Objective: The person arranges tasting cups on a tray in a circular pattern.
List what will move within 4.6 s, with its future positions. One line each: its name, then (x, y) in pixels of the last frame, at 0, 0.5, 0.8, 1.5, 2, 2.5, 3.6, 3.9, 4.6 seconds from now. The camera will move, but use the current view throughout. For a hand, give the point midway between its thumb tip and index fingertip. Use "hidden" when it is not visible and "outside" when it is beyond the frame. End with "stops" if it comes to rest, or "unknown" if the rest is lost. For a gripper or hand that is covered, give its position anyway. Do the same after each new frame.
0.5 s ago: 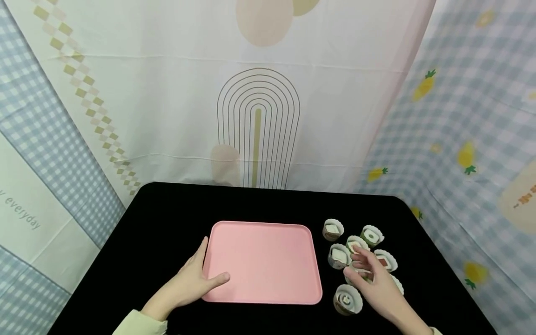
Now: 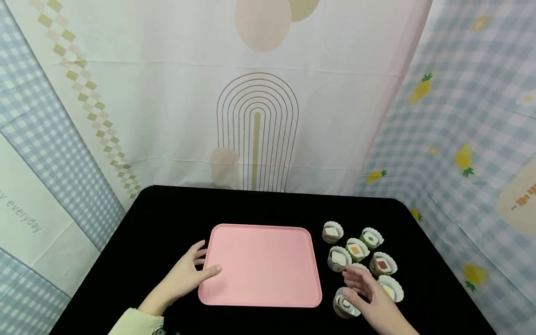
paper cup with swirl-logo packet: (346, 303) (346, 303) (346, 308) (346, 307) (341, 304) (303, 260) (270, 237) (265, 233) (264, 232)
right hand: (346, 275) (344, 289) (342, 301) (341, 302) (336, 299) (297, 259) (274, 241) stops

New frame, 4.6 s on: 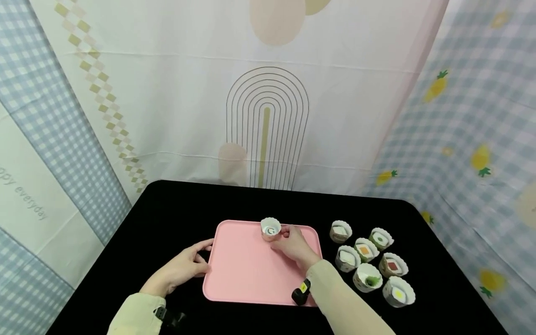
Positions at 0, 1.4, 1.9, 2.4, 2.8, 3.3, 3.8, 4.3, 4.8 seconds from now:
paper cup with yellow-label packet: (398, 293) (398, 293) (398, 293) (398, 293) (396, 293) (396, 294) (397, 294) (402, 287) (371, 262)
right hand: (277, 237) (394, 261) (403, 271) (404, 275) (408, 285) (396, 291) (396, 293) (399, 284) (364, 258)

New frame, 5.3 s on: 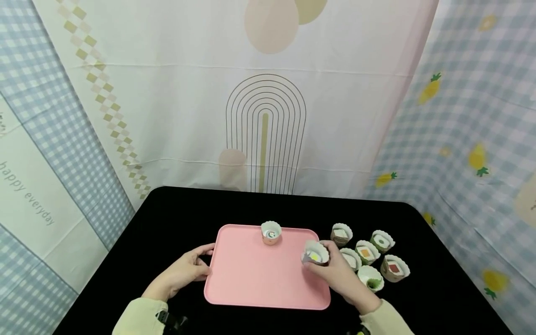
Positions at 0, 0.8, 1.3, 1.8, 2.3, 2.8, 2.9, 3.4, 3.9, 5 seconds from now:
paper cup with yellow-label packet: (315, 255) (288, 245) stops
right hand: (312, 252) (291, 249) (290, 247) (297, 249) (327, 253) (364, 257) (367, 260) (368, 268) (364, 281) (368, 278)

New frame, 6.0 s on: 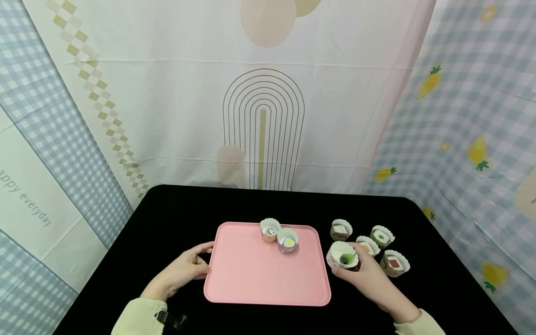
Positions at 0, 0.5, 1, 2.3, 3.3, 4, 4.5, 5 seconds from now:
paper cup with green-leaf packet: (343, 257) (320, 259) (305, 259) (299, 259) stops
right hand: (337, 256) (315, 259) (301, 260) (302, 260) (356, 255) (356, 258) (352, 257) (345, 258)

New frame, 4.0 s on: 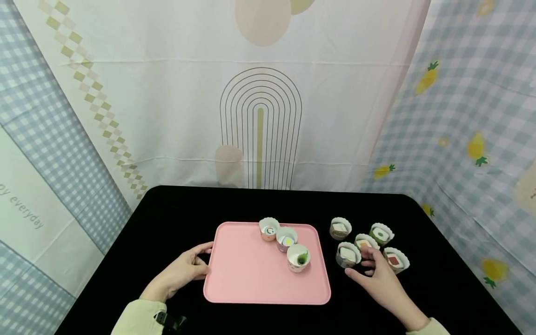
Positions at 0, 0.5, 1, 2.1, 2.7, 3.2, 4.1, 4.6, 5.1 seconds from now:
paper cup with plain white packet: (348, 256) (347, 256) (343, 257) (342, 260) (333, 263) (316, 278) (306, 284) (297, 281) (292, 279)
right hand: (355, 256) (351, 255) (345, 256) (341, 260) (329, 263) (313, 278) (308, 284) (306, 285) (300, 285)

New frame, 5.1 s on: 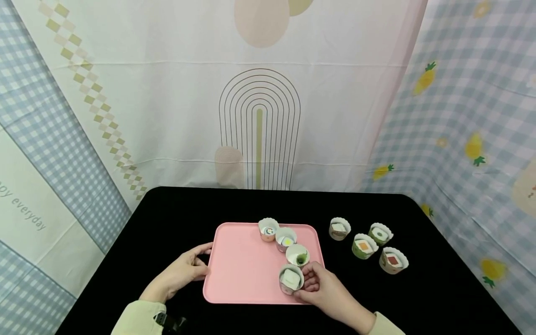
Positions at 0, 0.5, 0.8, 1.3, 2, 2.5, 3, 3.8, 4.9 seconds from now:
paper cup with red-label packet: (393, 261) (393, 261) (393, 261) (393, 261) (393, 261) (392, 260) (393, 261) (395, 258) (337, 251)
right hand: (299, 285) (301, 283) (315, 272) (352, 254) (391, 244) (391, 252) (386, 261) (394, 257) (335, 249)

